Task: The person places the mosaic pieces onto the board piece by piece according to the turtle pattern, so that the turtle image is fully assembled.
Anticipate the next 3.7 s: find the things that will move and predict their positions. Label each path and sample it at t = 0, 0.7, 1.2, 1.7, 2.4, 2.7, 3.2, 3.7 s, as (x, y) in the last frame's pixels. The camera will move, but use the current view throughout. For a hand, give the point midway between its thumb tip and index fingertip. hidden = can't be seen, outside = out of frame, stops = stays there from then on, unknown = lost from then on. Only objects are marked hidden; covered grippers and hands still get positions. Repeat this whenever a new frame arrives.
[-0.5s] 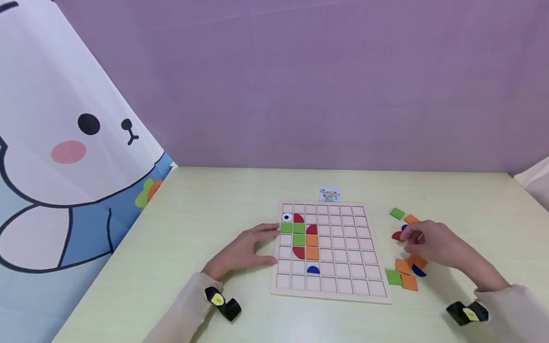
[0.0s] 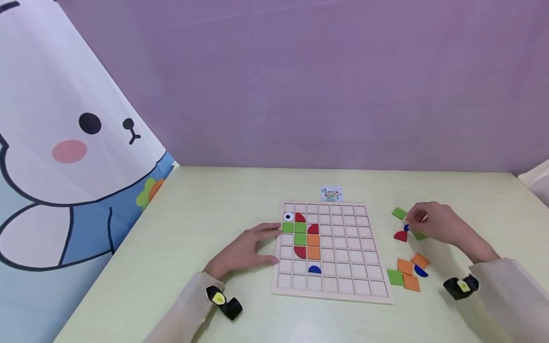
green square tile: (399, 213) (398, 212) (398, 212) (395, 214) (387, 219) (380, 221) (368, 222) hidden
right hand: (407, 227) (397, 211) (396, 213) (394, 218) (386, 219) (380, 220) (368, 220) unknown

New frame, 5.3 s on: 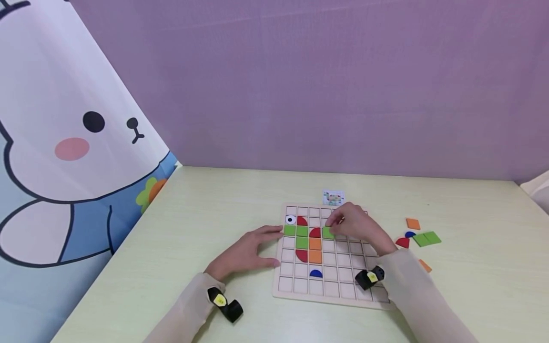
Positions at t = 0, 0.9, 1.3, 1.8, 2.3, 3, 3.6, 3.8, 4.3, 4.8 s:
right hand: (326, 228) (323, 231) (325, 229) (338, 228) (352, 230) (374, 237) (398, 244) (403, 249) (400, 267) (399, 274)

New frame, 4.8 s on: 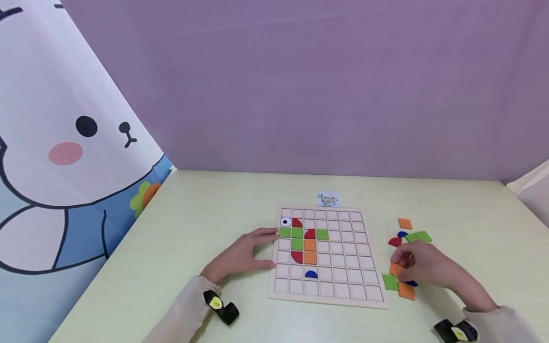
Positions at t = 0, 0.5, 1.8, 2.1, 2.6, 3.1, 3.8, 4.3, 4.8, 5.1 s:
orange square tile: (397, 270) (394, 263) (358, 247) (349, 245) (335, 245) (327, 244) stops
right hand: (394, 272) (392, 265) (354, 246) (345, 244) (332, 242) (324, 243) (321, 243) (320, 244) (321, 244) (328, 243)

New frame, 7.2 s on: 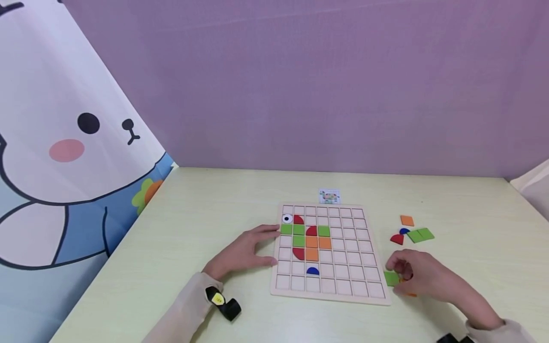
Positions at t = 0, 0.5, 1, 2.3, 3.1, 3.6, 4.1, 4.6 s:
green square tile: (391, 278) (391, 272) (389, 267) (353, 256) (334, 254) (326, 254) stops
right hand: (391, 282) (391, 276) (389, 267) (352, 253) (332, 251) (325, 252) stops

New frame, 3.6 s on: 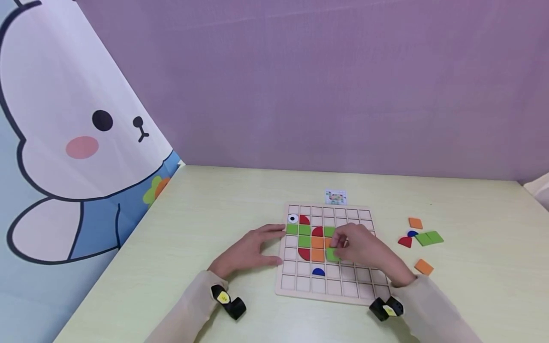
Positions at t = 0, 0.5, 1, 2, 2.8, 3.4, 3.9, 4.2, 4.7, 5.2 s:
blue semicircle tile: (413, 233) (413, 233) (413, 233) (413, 233) (413, 233) (413, 233) (413, 233) (413, 233) (407, 235) (400, 235)
right hand: (331, 253) (330, 255) (330, 256) (336, 256) (368, 255) (400, 252) (416, 235) (418, 227) (412, 229) (405, 231)

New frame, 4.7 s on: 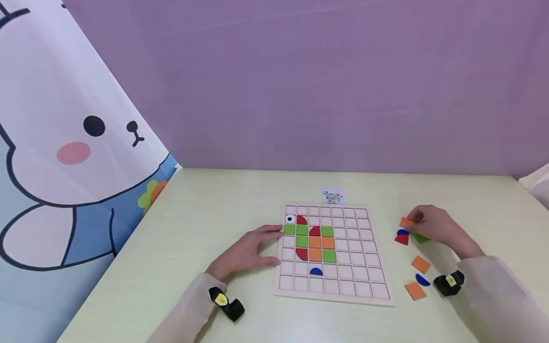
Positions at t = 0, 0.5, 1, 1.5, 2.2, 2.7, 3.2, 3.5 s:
orange square tile: (407, 223) (400, 225) (396, 224) (389, 225) (374, 224) (364, 225) (353, 229) (350, 230)
blue semicircle tile: (402, 232) (395, 232) (390, 232) (390, 234) (390, 234) hidden hidden hidden
right hand: (407, 226) (401, 229) (395, 228) (389, 226) (374, 224) (363, 225) (352, 227) (349, 228)

